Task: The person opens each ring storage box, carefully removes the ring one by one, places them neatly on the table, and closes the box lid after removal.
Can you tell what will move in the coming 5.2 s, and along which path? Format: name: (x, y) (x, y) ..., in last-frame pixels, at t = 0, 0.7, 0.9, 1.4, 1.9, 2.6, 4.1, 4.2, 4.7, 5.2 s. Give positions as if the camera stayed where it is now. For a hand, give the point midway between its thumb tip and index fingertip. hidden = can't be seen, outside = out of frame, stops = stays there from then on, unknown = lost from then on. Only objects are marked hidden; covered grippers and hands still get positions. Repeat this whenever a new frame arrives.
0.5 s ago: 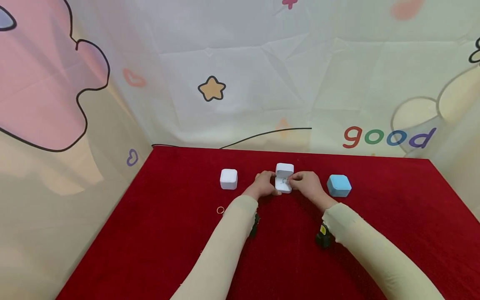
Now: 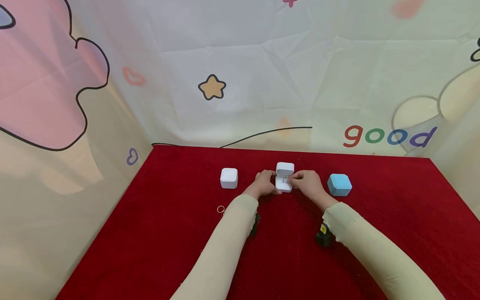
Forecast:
silver ring: (286, 180) (286, 180) (287, 180) (287, 182) (289, 185) (287, 194) (285, 208) (285, 208) (283, 211) (283, 212)
right hand: (288, 178) (289, 177) (288, 178) (288, 179) (290, 181) (289, 191) (286, 203) (286, 204) (284, 206) (285, 208)

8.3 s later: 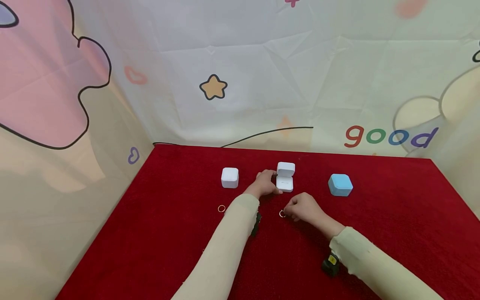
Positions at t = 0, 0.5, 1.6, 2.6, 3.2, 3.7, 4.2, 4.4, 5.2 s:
right hand: (284, 209) (284, 203) (294, 169) (291, 165) (289, 166) (289, 167) (288, 168) stops

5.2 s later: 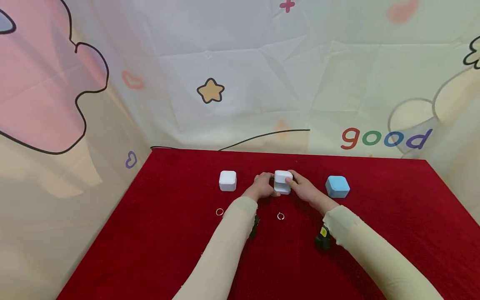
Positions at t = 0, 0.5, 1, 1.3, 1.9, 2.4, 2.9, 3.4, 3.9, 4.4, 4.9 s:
left hand: (277, 183) (277, 182) (277, 182) (277, 183) (277, 183) (278, 183) (277, 180) (273, 180) (274, 187) (282, 190) (300, 190)
right hand: (284, 174) (284, 177) (283, 178) (284, 179) (284, 180) (285, 180) (293, 181) (297, 182) (302, 181) (310, 182) (321, 182)

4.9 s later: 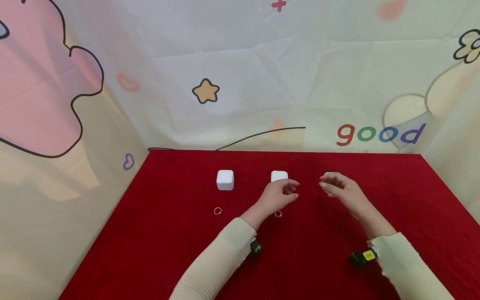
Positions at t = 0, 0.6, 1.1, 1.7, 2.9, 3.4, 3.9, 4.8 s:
left hand: (296, 187) (310, 184) (318, 180) (322, 181) (324, 185) stops
right hand: (317, 178) (333, 176) (339, 177) (336, 178) stops

